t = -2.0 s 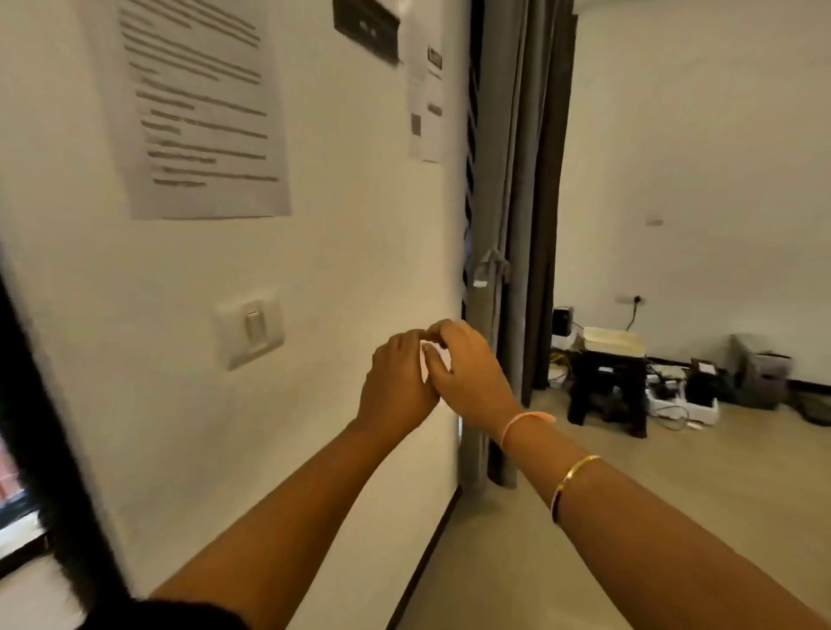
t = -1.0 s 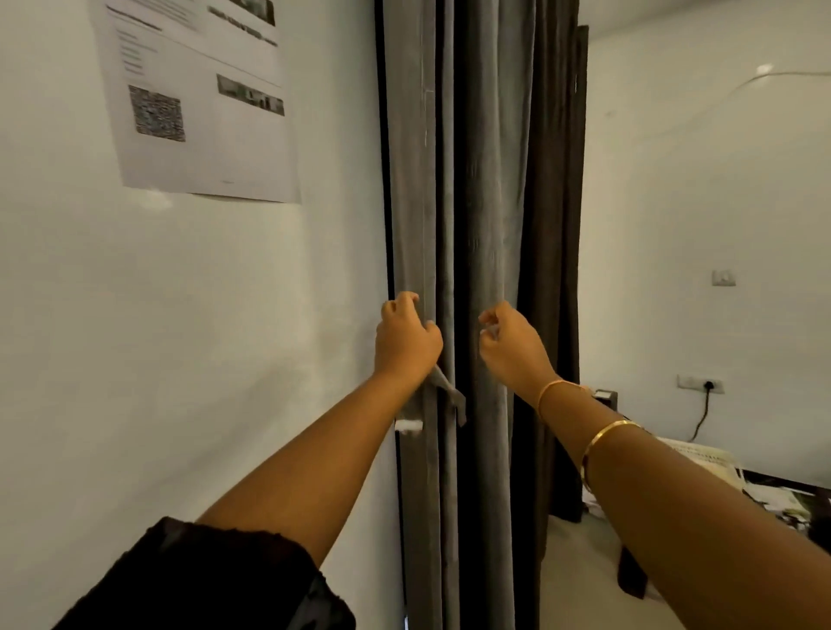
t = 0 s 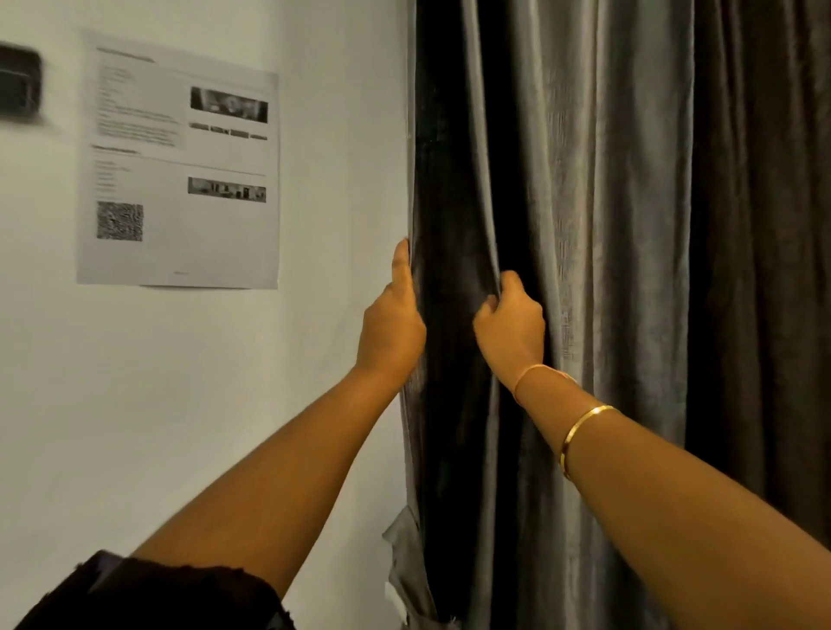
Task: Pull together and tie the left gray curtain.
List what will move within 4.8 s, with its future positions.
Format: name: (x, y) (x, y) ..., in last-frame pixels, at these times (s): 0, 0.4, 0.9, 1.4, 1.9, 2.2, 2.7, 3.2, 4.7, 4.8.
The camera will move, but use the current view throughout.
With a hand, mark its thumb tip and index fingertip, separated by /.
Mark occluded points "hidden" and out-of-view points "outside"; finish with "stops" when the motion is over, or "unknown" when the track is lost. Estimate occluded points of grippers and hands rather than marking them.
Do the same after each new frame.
gray curtain: (545, 325) (553, 295) (573, 257) (568, 240) (548, 257) (541, 260) (560, 268) (571, 276) (564, 255) (538, 247)
left hand: (414, 292)/(399, 235) (435, 295)/(423, 239) (455, 234)/(452, 195) (430, 229)/(426, 147) (401, 218)/(395, 219) (407, 232)/(391, 217) (454, 247)/(422, 212) (487, 262)/(483, 257) (480, 282)/(481, 276) (456, 284)/(456, 268)
right hand: (492, 296)/(492, 286) (450, 301)/(450, 310) (517, 233)/(524, 231) (498, 267)/(481, 218) (456, 285)/(442, 265) (448, 299)/(431, 222) (435, 301)/(421, 276) (549, 286)/(580, 250) (555, 279)/(542, 262) (523, 265)/(507, 251)

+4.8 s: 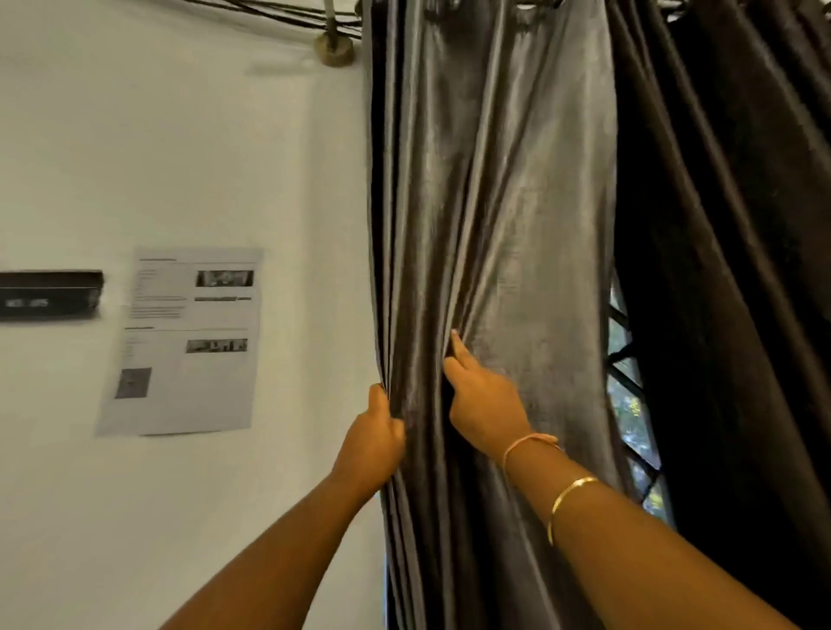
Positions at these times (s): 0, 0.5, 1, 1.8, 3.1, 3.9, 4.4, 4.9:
gray curtain: (493, 364) (437, 326) (477, 343) (488, 351) (489, 356) (508, 355) (437, 338) (421, 334)
left hand: (394, 416)/(392, 399) (356, 402)/(373, 412) (385, 379)/(349, 328) (385, 389)/(386, 352) (411, 390)/(417, 360) (432, 402)/(422, 371) (423, 390)/(412, 354) (404, 385)/(400, 351)
right hand: (464, 391)/(448, 376) (361, 361)/(337, 329) (452, 338)/(479, 316) (436, 360)/(437, 350) (410, 374)/(410, 321) (569, 340)/(632, 281) (406, 305)/(398, 284) (414, 287)/(402, 264)

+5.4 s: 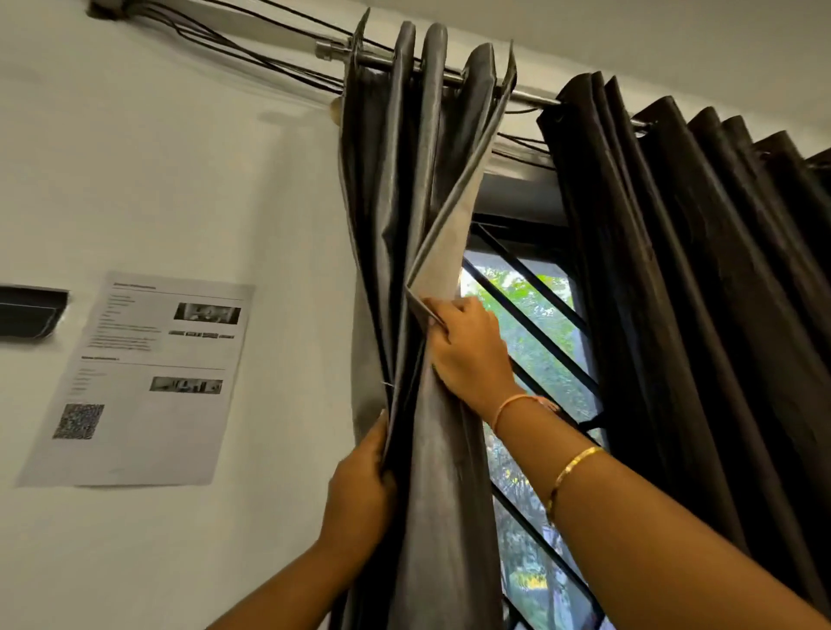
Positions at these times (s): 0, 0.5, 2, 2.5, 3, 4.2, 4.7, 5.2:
gray curtain: (418, 390) (483, 358) (509, 458) (491, 489) (476, 540) (487, 613) (492, 606) (483, 613)
left hand: (398, 442)/(401, 404) (492, 416)/(520, 359) (442, 500)/(447, 498) (466, 523)/(461, 509) outside/(467, 621) outside outside outside
right hand: (431, 317)/(428, 291) (515, 324)/(510, 263) (570, 455)/(568, 469) (509, 512)/(513, 504) outside/(460, 601) outside outside outside

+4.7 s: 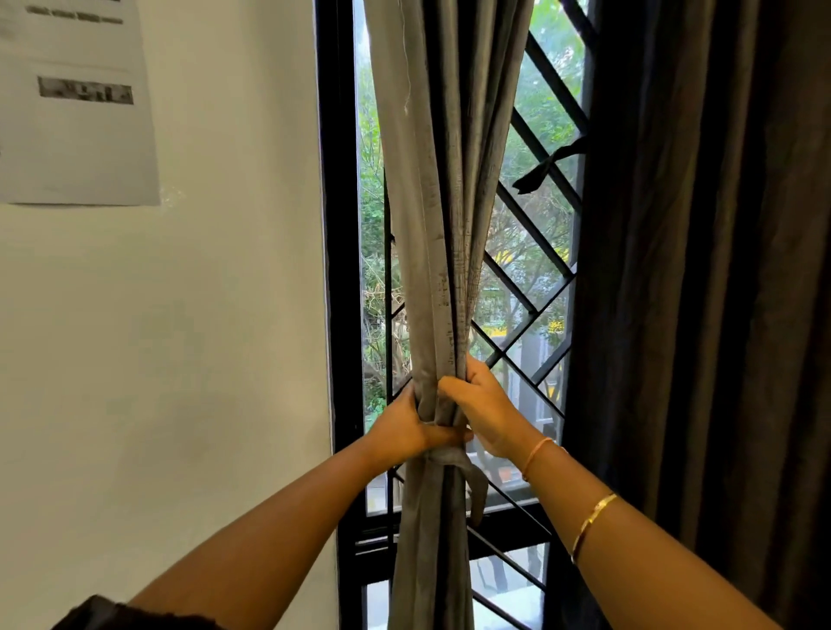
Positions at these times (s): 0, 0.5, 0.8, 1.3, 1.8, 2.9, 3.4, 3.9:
gray curtain: (439, 292) (433, 300) (427, 298) (418, 309) (419, 327) (418, 342) (417, 352) (399, 350)
gray fabric curtain tie: (452, 457) (450, 459) (442, 454) (436, 438) (423, 484) (409, 513) (410, 511) (406, 473)
left hand: (467, 433)/(451, 378) (453, 434)/(456, 419) (446, 433)/(453, 422) (438, 445)/(449, 428) (431, 437)/(412, 439) (428, 472)/(433, 491) (451, 489)/(434, 523) (414, 474)/(420, 510)
right hand: (433, 383)/(420, 366) (490, 378)/(483, 380) (451, 436)/(445, 425) (478, 438)/(477, 440) (438, 490)/(459, 506) (429, 478)/(455, 504) (431, 517)/(444, 531) (432, 486)/(457, 500)

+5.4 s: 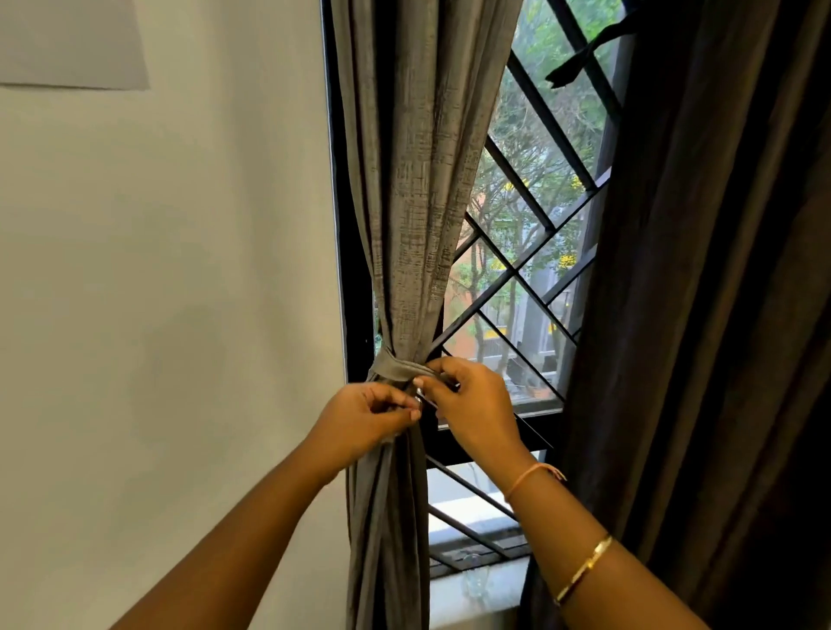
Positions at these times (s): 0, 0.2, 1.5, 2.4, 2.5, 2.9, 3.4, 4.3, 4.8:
gray fabric curtain tie: (405, 372) (412, 376) (405, 360) (403, 352) (404, 352) (405, 359) (415, 361) (421, 363) (421, 354)
left hand: (415, 410)/(425, 406) (415, 388)/(412, 365) (402, 363)/(395, 360) (413, 342)/(391, 344) (409, 345)/(387, 348) (413, 358)/(392, 361) (421, 363)/(413, 347) (398, 371)/(376, 380) (379, 365)/(357, 374)
right hand: (417, 374)/(420, 380) (422, 370)/(419, 370) (422, 345)/(414, 341) (401, 334)/(407, 334) (401, 336)/(410, 329) (410, 333)/(419, 330) (424, 347)/(418, 333) (459, 345)/(473, 347) (475, 346)/(490, 350)

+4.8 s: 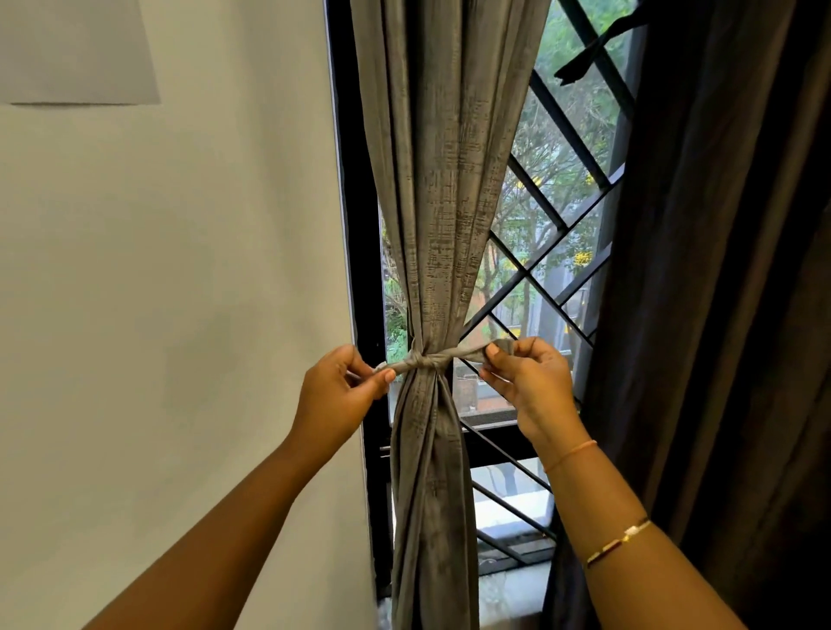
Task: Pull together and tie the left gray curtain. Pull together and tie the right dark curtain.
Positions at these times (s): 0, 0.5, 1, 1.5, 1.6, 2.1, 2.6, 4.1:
gray fabric curtain tie: (431, 360) (447, 347) (419, 347) stops
dark brown curtain: (718, 305) (718, 305) (718, 305) outside outside outside outside outside
left hand: (388, 372)/(367, 381) (423, 353)/(421, 342) (634, 265)/(630, 253) (731, 146)/(687, 113) (697, 133)/(667, 73) (635, 113)/outside (659, 182)/(677, 95) (715, 177)/(702, 187)
right hand: (486, 350)/(502, 355) (482, 343)/(487, 347) (645, 278)/(646, 274) (649, 246)/(633, 228) (634, 247)/(612, 221) (725, 136)/(769, 77) (658, 197)/(663, 209) (705, 219)/(688, 200)

